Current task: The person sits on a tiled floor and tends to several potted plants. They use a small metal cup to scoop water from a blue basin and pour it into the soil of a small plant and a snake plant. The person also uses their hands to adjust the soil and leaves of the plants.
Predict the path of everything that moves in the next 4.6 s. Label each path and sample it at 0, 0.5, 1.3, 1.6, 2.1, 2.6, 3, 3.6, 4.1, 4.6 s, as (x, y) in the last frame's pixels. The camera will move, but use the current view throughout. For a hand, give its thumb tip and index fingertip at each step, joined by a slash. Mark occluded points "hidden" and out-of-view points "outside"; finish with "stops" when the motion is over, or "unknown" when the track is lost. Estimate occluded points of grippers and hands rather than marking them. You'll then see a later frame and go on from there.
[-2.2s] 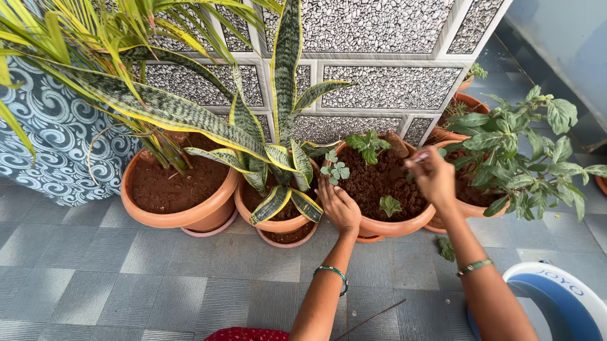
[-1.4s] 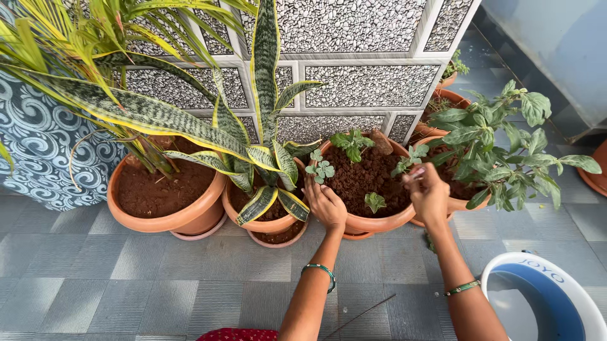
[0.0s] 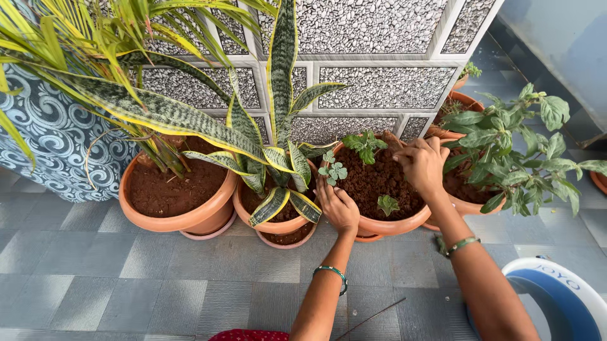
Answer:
small steel cup: hidden hidden (502, 303) (502, 297) (511, 303) (521, 309) (523, 306) (534, 274) (415, 184) (398, 149)
right hand: (397, 156)/(398, 153) (479, 203)/(484, 196) (499, 312)/(506, 286) (487, 303)/(495, 278) (515, 335)/(512, 286) (523, 317)/(512, 299) (545, 320)/(544, 300) (558, 294)/(562, 285) (429, 192)/(431, 179) (411, 150)/(404, 138)

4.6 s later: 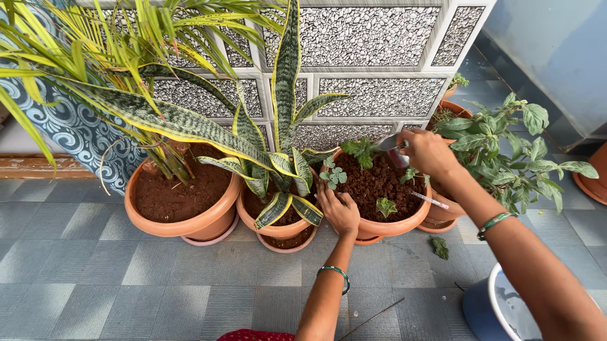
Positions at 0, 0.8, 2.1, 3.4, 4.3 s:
small steel cup: (394, 152) (393, 181) (384, 138) (415, 186) (400, 124)
left hand: (338, 193)/(323, 179) (340, 194)/(324, 178) (343, 194)/(338, 181) (341, 194)/(337, 185) (341, 195)/(336, 188)
right hand: (406, 153)/(399, 141) (401, 183)/(394, 171) (396, 137)/(384, 125) (432, 194)/(416, 181) (406, 134)/(401, 125)

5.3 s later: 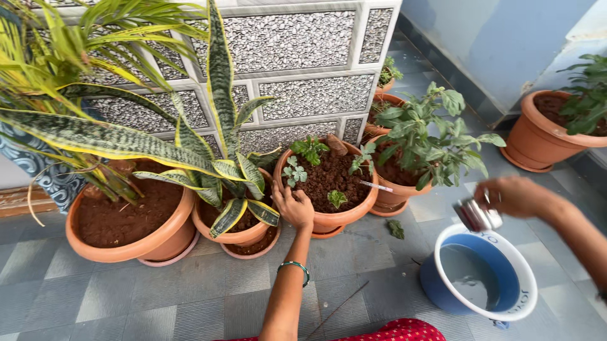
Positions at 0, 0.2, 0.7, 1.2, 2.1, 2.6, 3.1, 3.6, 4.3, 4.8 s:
small steel cup: (477, 214) (476, 265) (456, 281) (456, 281) (456, 281) (456, 281) (456, 281) (456, 281) hidden hidden
thin pink and white knife: (377, 186) (377, 186) (377, 186) (373, 188) (363, 198) (366, 201) (362, 200) (367, 199) (369, 192) (372, 192)
left hand: (294, 191)/(290, 187) (294, 191)/(288, 186) (294, 189)/(276, 179) (293, 216)/(288, 207) (210, 227)/(188, 230) (209, 215)/(212, 229) (224, 228)/(230, 235) (243, 233)/(231, 219) (243, 192)/(254, 194) (263, 196)/(252, 186)
right hand: (483, 206)/(478, 199) (474, 259)/(471, 255) (430, 230)/(430, 224) (384, 196)/(386, 189) (377, 202)/(380, 203) (376, 203)/(381, 207) (371, 209)/(369, 197) (377, 205)/(379, 209) (386, 201)/(387, 195) (398, 210)/(383, 190)

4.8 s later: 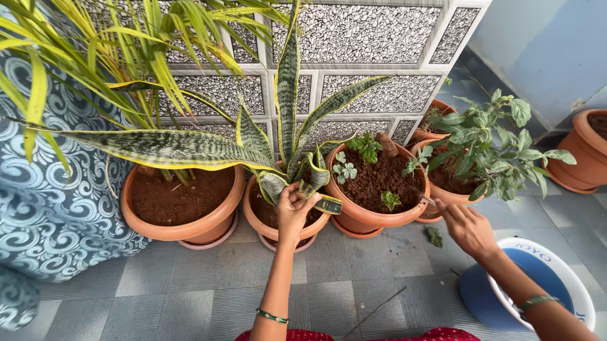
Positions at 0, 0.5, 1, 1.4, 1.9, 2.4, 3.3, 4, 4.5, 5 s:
thin pink and white knife: (430, 201) (435, 202) (452, 207) (438, 204) (438, 205) (441, 202) (349, 208) (309, 217) (310, 210) (318, 206)
left hand: (317, 195)/(303, 183) (310, 195)/(307, 187) (309, 199)/(307, 186) (302, 195)/(305, 189) (303, 195)/(304, 189) (303, 198)/(299, 187) (301, 194)/(292, 195) (309, 195)/(287, 200) (298, 204)/(291, 190) (294, 203)/(289, 200)
right hand: (452, 222)/(438, 200) (449, 208)/(450, 203) (467, 207)/(461, 219) (455, 215)/(455, 208) (450, 214)/(451, 210) (449, 209)/(449, 205) (349, 211)/(344, 205) (307, 221)/(309, 215) (306, 213)/(306, 209) (315, 209)/(316, 205)

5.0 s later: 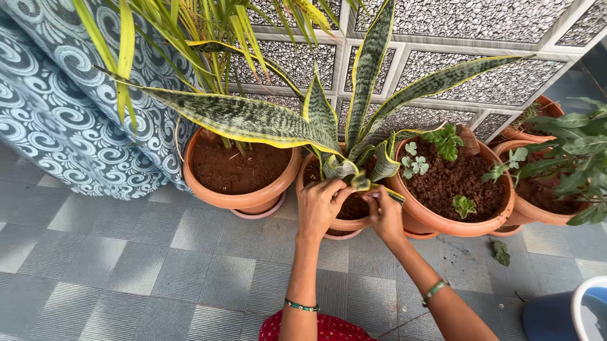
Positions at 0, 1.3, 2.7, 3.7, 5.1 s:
thin pink and white knife: (372, 194) (384, 198) (364, 198) (379, 193) (354, 200)
left hand: (350, 189)/(344, 184) (362, 188)/(330, 185) (333, 181)/(351, 174) (332, 180)/(352, 175) (340, 190)/(350, 175)
right hand: (368, 197)/(370, 193) (380, 199)/(381, 197) (356, 203)/(360, 201) (375, 193)/(375, 192) (346, 204)/(348, 195)

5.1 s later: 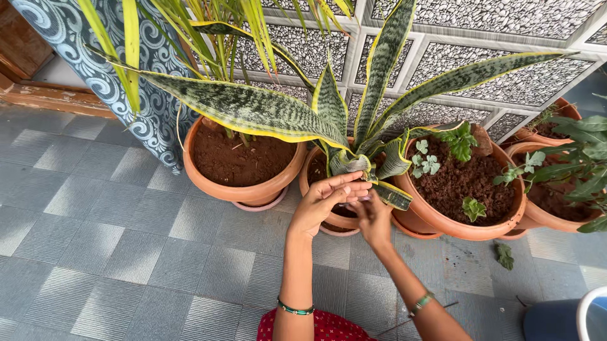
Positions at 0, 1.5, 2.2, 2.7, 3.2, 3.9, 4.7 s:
thin pink and white knife: (361, 199) hidden (396, 210) (404, 226) (432, 224) (392, 188) (386, 201)
snake plant in terracotta pot: (343, 189) (343, 189) (343, 189) (346, 194) (343, 200) stops
left hand: (349, 188)/(361, 173) (347, 189)/(359, 175) (314, 208)/(307, 214) (316, 206)/(325, 208) (299, 183)/(307, 191) (305, 193)/(290, 183) (298, 190)/(290, 177)
right hand: (353, 202)/(356, 193) (346, 198)/(348, 194) (396, 206)/(395, 205) (402, 222)/(399, 221) (441, 222)/(436, 221) (390, 183)/(391, 179) (377, 204)/(381, 203)

